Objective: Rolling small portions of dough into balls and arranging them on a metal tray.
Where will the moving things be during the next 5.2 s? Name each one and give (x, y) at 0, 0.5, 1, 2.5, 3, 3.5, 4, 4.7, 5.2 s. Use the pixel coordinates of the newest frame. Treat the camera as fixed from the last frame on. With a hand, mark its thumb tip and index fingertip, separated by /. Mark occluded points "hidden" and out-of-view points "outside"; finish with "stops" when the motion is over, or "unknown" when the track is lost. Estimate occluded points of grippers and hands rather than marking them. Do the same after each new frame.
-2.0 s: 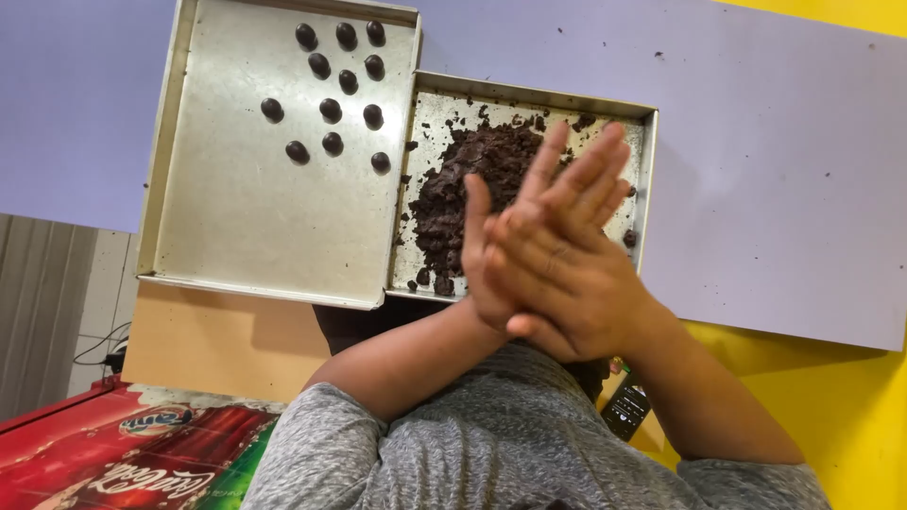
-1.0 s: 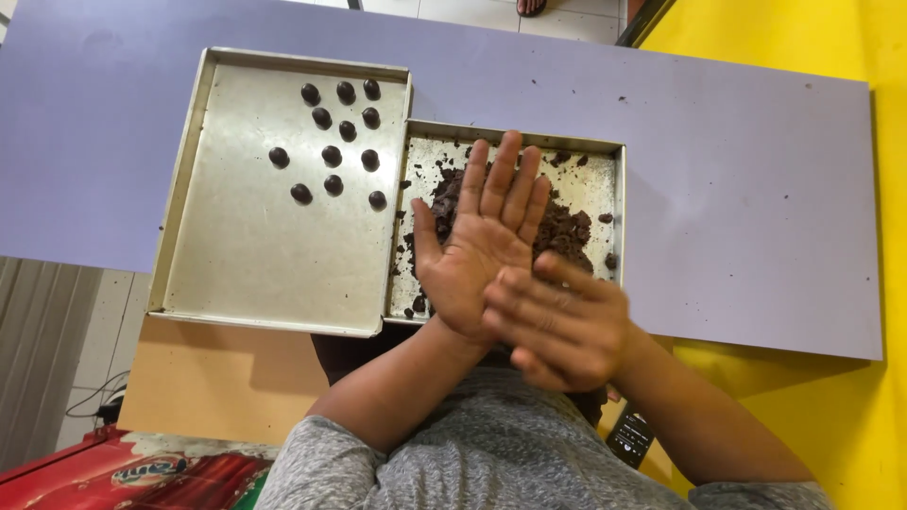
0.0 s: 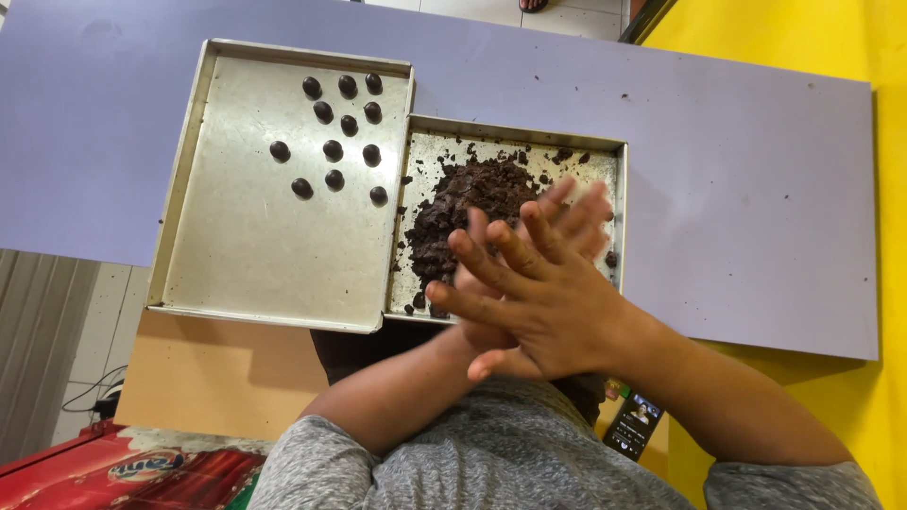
dark chocolate dough ball: hidden hidden hidden hidden hidden (388, 223) (298, 74) (301, 104) (304, 123)
left hand: (458, 208)/(563, 172) (417, 195)/(526, 146) (419, 189)/(517, 137) (487, 364)/(529, 212) (542, 271)/(608, 209) (437, 238)/(390, 256) (321, 104)/(319, 101) (328, 110)/(327, 97) (297, 117)/(294, 92)
right hand: (469, 383)/(429, 292) (450, 450)/(399, 368) (466, 439)/(404, 354) (457, 451)/(391, 335) (457, 375)/(397, 284) (565, 245)/(541, 214) (572, 241)/(555, 228) (578, 252)/(560, 242) (557, 250)/(552, 220)

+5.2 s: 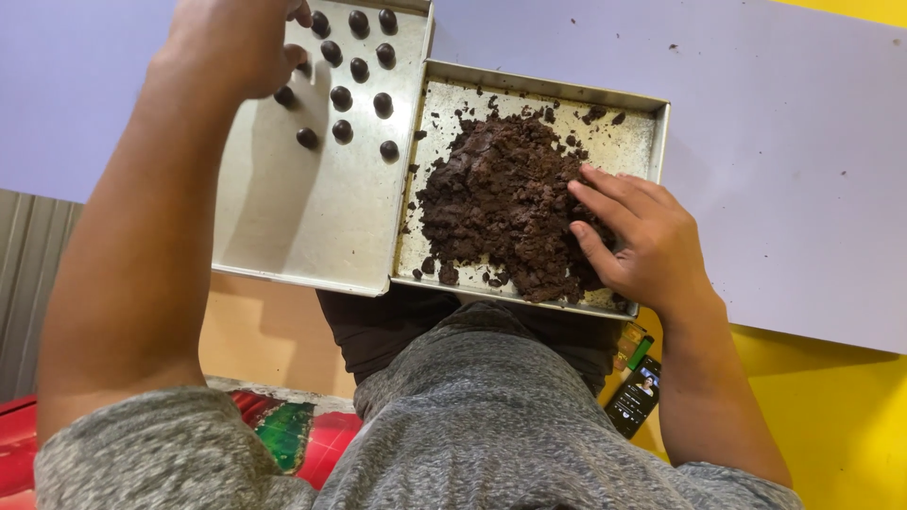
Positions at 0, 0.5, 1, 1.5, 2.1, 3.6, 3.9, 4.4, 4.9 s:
left hand: (300, 56)/(297, 27) (539, 204)/(526, 166) (588, 232)/(593, 208) (599, 229)/(611, 200) (589, 217)/(604, 194) (597, 212)/(605, 179) (539, 160)/(593, 112) (463, 131)/(580, 115) (472, 135)/(568, 123)
right hand: (577, 220)/(573, 187) (569, 248)/(583, 182) (588, 234)/(588, 214) (606, 212)/(605, 186) (605, 213)/(607, 183) (619, 210)/(620, 191) (546, 226)/(541, 206) (506, 303)/(524, 199) (515, 308)/(520, 207)

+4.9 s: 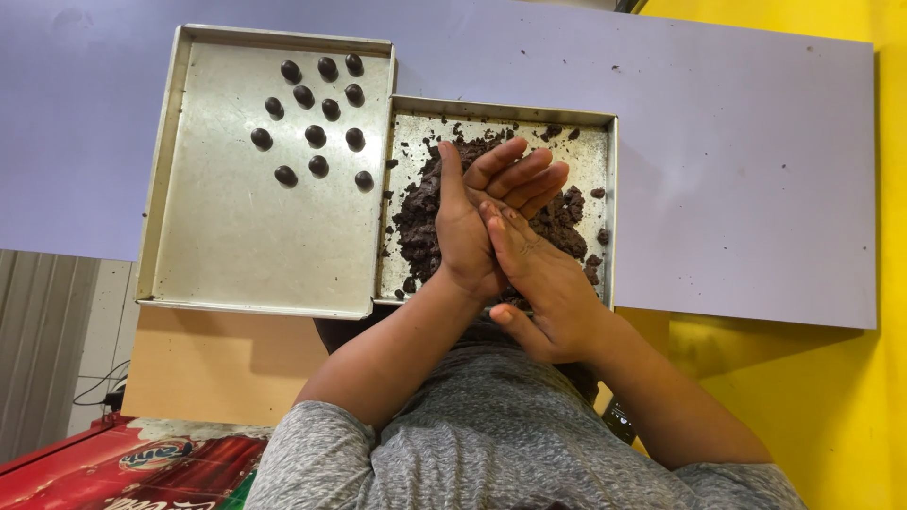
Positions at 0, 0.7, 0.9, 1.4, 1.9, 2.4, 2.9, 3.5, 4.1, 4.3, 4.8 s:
dark chocolate dough ball: hidden (508, 225) (524, 221) (576, 199) (570, 201) (564, 201) (573, 205) (578, 204) hidden hidden hidden
left hand: (439, 157)/(525, 140) (437, 144)/(529, 104) (491, 147)/(566, 128) (564, 206)/(572, 179) (558, 197)/(569, 180) (562, 214)/(562, 191) (562, 211)/(557, 189) (572, 206)/(570, 179) (439, 160)/(506, 114) (437, 155)/(531, 127) (551, 224)/(563, 177)
right hand: (492, 313)/(487, 218) (511, 239)/(508, 208) (524, 237)/(530, 206) (566, 207)/(590, 194) (575, 201)/(581, 192) (564, 206)/(573, 200) (589, 213)/(593, 210) (561, 207)/(576, 182) (507, 295)/(487, 231) (518, 268)/(498, 207) (536, 249)/(520, 144)

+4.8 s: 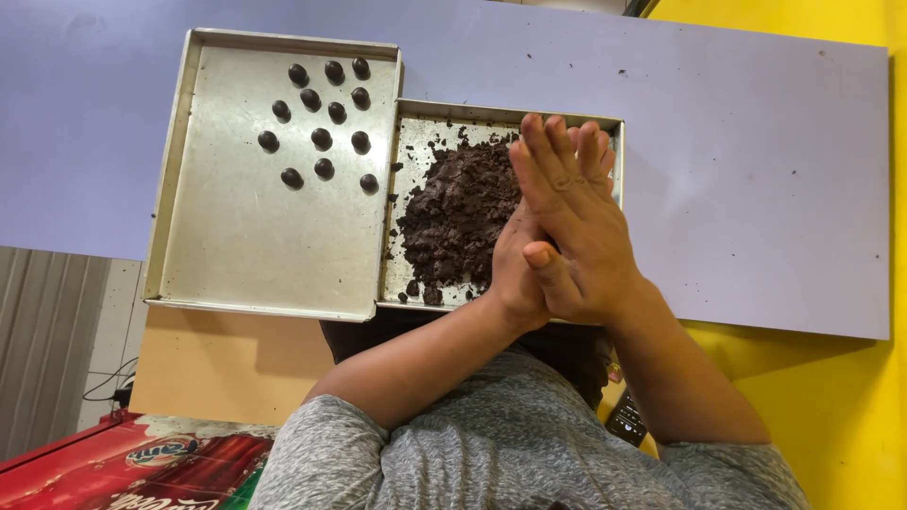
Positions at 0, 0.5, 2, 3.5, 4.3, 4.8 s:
left hand: (551, 230)/(565, 182) (483, 184)/(550, 136) (455, 164)/(552, 133) (480, 236)/(545, 173) (447, 173)/(556, 126) (472, 201)/(578, 143)
right hand: (535, 254)/(520, 149) (508, 319)/(472, 222) (488, 234)/(479, 150) (424, 313)/(387, 234) (452, 338)/(415, 241) (453, 397)/(402, 300)

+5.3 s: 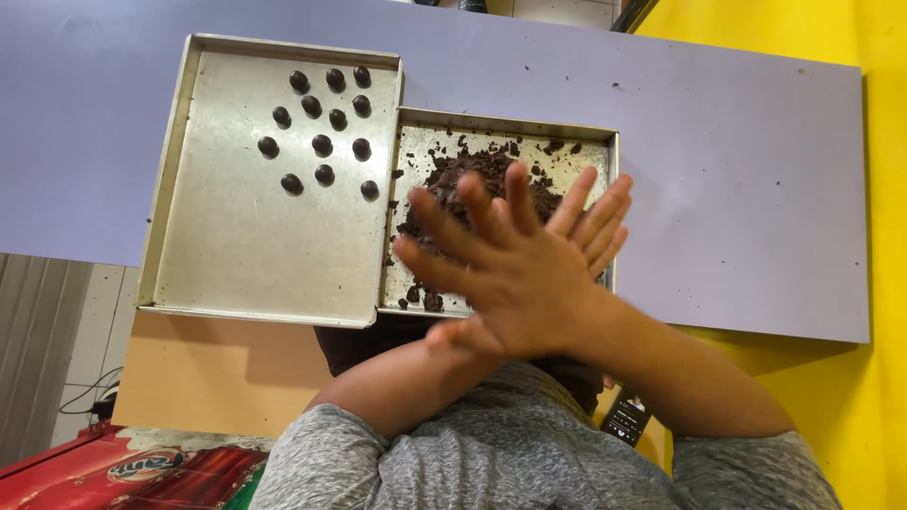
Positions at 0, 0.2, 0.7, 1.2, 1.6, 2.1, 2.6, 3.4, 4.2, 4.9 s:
left hand: (492, 209)/(588, 163) (453, 186)/(553, 156) (503, 197)/(595, 147) (456, 160)/(518, 93) (435, 169)/(513, 103) (423, 171)/(508, 103) (428, 162)/(498, 132) (431, 168)/(517, 136) (440, 175)/(535, 138) (433, 164)/(522, 116)
right hand: (434, 351)/(407, 245) (468, 249)/(458, 147) (457, 299)/(456, 166) (435, 331)/(422, 203) (441, 279)/(446, 160) (423, 341)/(385, 247) (460, 281)/(448, 174) (476, 311)/(457, 257) (485, 301)/(468, 226) (524, 330)/(486, 264)

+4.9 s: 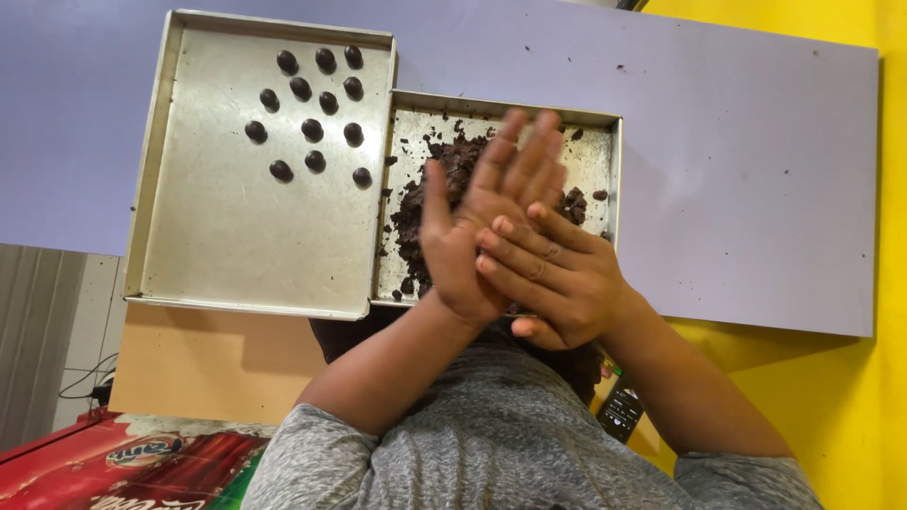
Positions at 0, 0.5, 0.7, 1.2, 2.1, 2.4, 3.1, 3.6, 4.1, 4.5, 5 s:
dark chocolate dough ball: hidden hidden hidden hidden hidden (243, 107) hidden hidden hidden (277, 88) (277, 88)
left hand: (427, 160)/(520, 111) (415, 167)/(503, 116) (413, 165)/(487, 109) (427, 163)/(512, 119) (456, 254)/(466, 251) (279, 137)/(289, 124) unknown
right hand: (520, 334)/(481, 265) (504, 280)/(483, 217) (492, 337)/(465, 283) (496, 292)/(466, 231) (588, 271)/(549, 225) (594, 253)/(559, 220) (572, 238)/(546, 223) (568, 235)/(544, 227) (537, 247)/(528, 207) (528, 272)/(527, 220) (542, 272)/(548, 251)

